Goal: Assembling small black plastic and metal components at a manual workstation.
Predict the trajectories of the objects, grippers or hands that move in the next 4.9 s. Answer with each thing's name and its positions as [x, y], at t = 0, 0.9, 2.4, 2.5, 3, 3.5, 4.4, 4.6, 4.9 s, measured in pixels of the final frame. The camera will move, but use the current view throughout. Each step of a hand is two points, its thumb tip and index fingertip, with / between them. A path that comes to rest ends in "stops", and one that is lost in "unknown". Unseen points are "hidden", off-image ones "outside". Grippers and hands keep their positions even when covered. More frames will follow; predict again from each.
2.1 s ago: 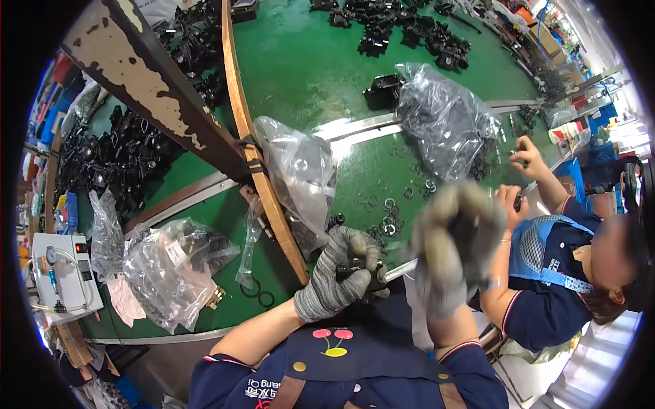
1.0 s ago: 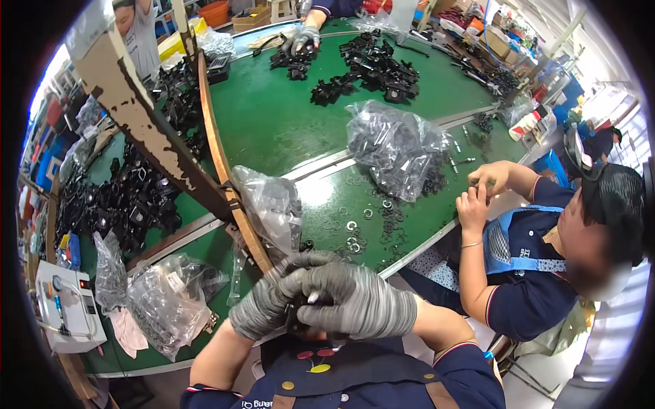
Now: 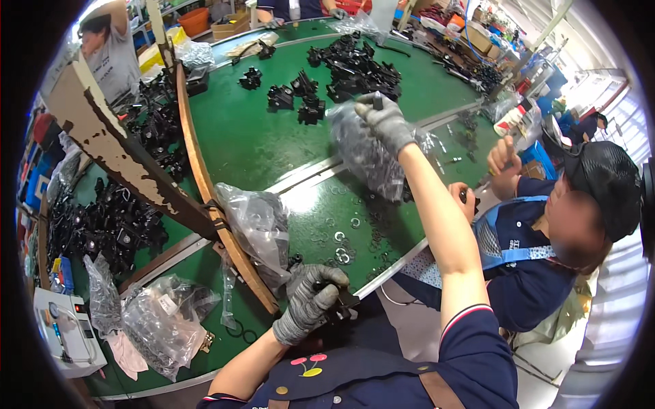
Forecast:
black brake cylinder housing: [338, 306] [327, 306] [329, 306] [324, 307] [328, 302] [330, 305] [331, 306] [322, 296] [321, 305]
blue and black handled pliers: hidden hidden hidden hidden hidden hidden hidden [365, 210] [365, 283]
metal piston with spring: hidden hidden hidden hidden hidden hidden [423, 110] [330, 207] [320, 269]
left hand: [333, 285]/[344, 281] [323, 282]/[331, 280] [322, 284]/[329, 280] [320, 283]/[328, 280] [319, 285]/[327, 277] [320, 287]/[330, 282] [321, 286]/[331, 282] [306, 267]/[330, 270] [297, 270]/[335, 264]
right hand: [354, 107]/[358, 104] [377, 208]/[384, 189] [402, 200]/[406, 190] [392, 199]/[399, 192] [407, 192]/[410, 180] [438, 133]/[440, 131] [426, 114]/[432, 110] [335, 216]/[337, 206] [326, 277]/[328, 268]

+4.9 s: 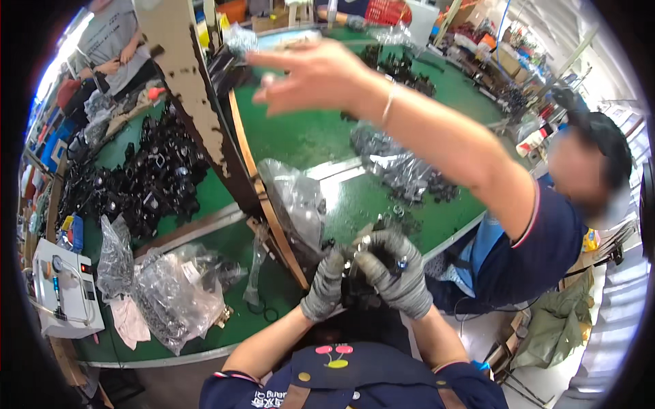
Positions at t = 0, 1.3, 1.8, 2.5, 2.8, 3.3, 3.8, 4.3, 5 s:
blue and black handled pliers: [399, 265] [428, 235] [409, 231] [401, 220] [413, 236] [416, 252] [416, 250] [386, 246] [410, 259]
metal piston with spring: [358, 247] hidden [368, 264] [368, 263] [368, 263] [366, 265] [364, 268] [362, 270] hidden
left hand: [337, 246]/[369, 248] [357, 265]/[358, 268] [353, 263]/[356, 263] [353, 264]/[357, 264] [353, 263]/[356, 264] [353, 259]/[356, 261] [354, 260]/[356, 261] [358, 260]/[363, 260] [367, 274]/[364, 251]
right hand: [363, 256]/[366, 248] [430, 247]/[453, 202] [420, 231]/[434, 204] [414, 214]/[432, 187] [428, 233]/[445, 208] [429, 247]/[455, 234] [429, 231]/[449, 220] [398, 238]/[389, 191] [374, 250]/[372, 222]

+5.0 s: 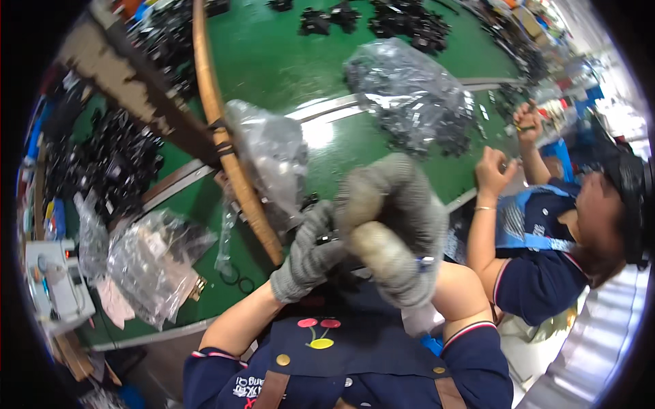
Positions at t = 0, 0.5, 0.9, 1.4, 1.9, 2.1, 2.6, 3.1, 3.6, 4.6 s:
blue and black handled pliers: [414, 261] [391, 263] [387, 254] [412, 216] [427, 191] [431, 184] [416, 206] [385, 246] [404, 279] [333, 56]
left hand: [354, 243]/[352, 212] [344, 259]/[343, 230] [342, 248]/[339, 217] [320, 225]/[340, 216] [324, 232]/[341, 220] [321, 229]/[339, 218] [335, 244]/[342, 217] [340, 240]/[343, 210] [354, 247]/[346, 225] [250, 213]/[248, 191]
right hand: [360, 241]/[360, 195] [342, 247]/[347, 173] [339, 234]/[338, 179] [439, 152]/[446, 148] [424, 146]/[434, 141] [406, 174]/[412, 168] [353, 257]/[345, 235] [392, 232]/[433, 176] [352, 252]/[370, 228] [330, 52]/[336, 29]

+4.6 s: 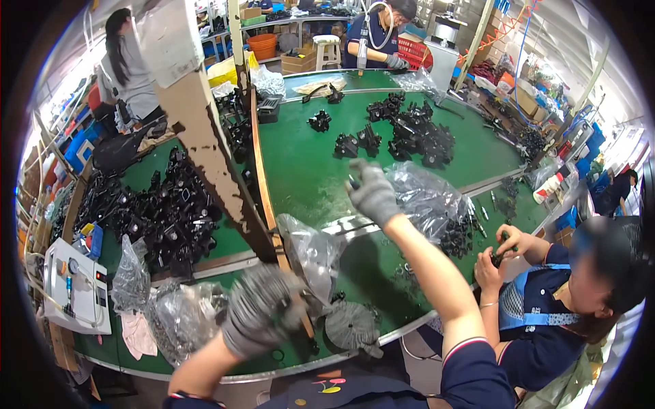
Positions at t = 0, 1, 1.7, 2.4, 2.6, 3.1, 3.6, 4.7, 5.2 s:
black brake cylinder housing: [292, 305] [331, 346] [317, 334] [351, 395] [363, 378] outside outside outside [266, 408]
blue and black handled pliers: [354, 184] [370, 329] [434, 242] [378, 364] [389, 352] [356, 377] outside hidden hidden
left hand: [296, 298]/[298, 283] [302, 326]/[350, 308] [284, 303]/[344, 308] [345, 378]/[372, 363] [357, 359]/[384, 351] [325, 391]/[358, 365] outside outside/[247, 399] outside/[247, 400]
right hand: [352, 181]/[356, 161] [354, 357]/[336, 338] [414, 247]/[420, 236] [368, 377]/[365, 326] [414, 377]/[395, 291] [456, 255]/[390, 233] outside [353, 302]/[348, 298] [353, 290]/[349, 287]

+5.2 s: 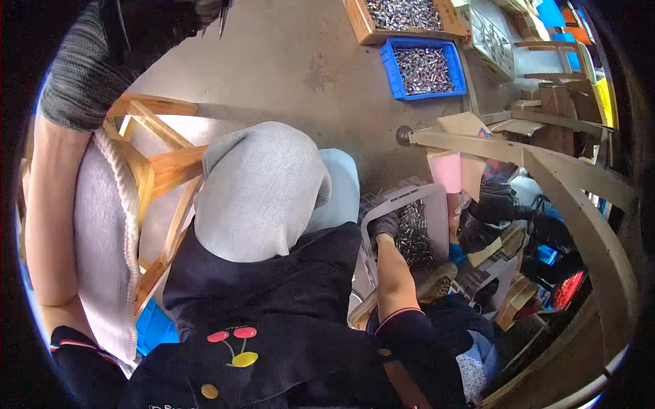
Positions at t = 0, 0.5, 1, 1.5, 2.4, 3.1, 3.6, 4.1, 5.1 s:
black brake cylinder housing: [159, 20] [172, 10] [161, 6] [121, 68] hidden hidden hidden hidden hidden
blue and black handled pliers: hidden hidden outside [190, 7] hidden hidden hidden hidden hidden
handful of metal pistons with springs: hidden hidden [408, 232] [370, 294] [597, 322] [602, 319] stops
right hand: [377, 209]/[381, 203] [374, 217]/[383, 211] [411, 232]/[422, 233] [388, 289]/[387, 274] [594, 326]/[602, 316] outside [178, 303]/[174, 301] outside outside

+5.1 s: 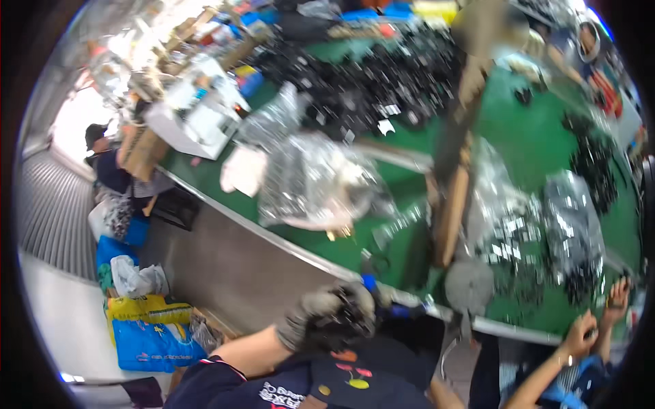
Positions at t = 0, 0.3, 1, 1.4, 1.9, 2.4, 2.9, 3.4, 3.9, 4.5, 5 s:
black brake cylinder housing: [343, 319] [402, 292] [409, 367] [398, 379] [475, 303] [473, 297] [472, 306] [478, 302] [468, 298] [482, 290] [473, 300]
blue and black handled pliers: [386, 299] [451, 273] [448, 356] [443, 380] [524, 292] [548, 284] [501, 360] [547, 310] [534, 285] [535, 279] [551, 273]
metal piston with spring: hidden hidden hidden hidden hidden [528, 254] [492, 301] [492, 294] hidden hidden hidden
left hand: [328, 301]/[367, 308] [407, 271]/[433, 281] [426, 343]/[444, 350] [417, 362]/[431, 366] [486, 296]/[487, 298] [481, 254]/[486, 277] [483, 277]/[485, 286] [497, 280]/[490, 289] [478, 269]/[476, 280] [490, 266]/[489, 277] [483, 265]/[484, 278]
right hand: [592, 332]/[592, 324] [590, 330]/[588, 326] [463, 399]/[485, 367] [459, 408]/[495, 327] [527, 281]/[530, 270] [530, 276]/[534, 267] [495, 324]/[498, 309] [557, 325]/[580, 280] [545, 286]/[568, 282] [548, 274]/[568, 266] [569, 260]/[580, 245]

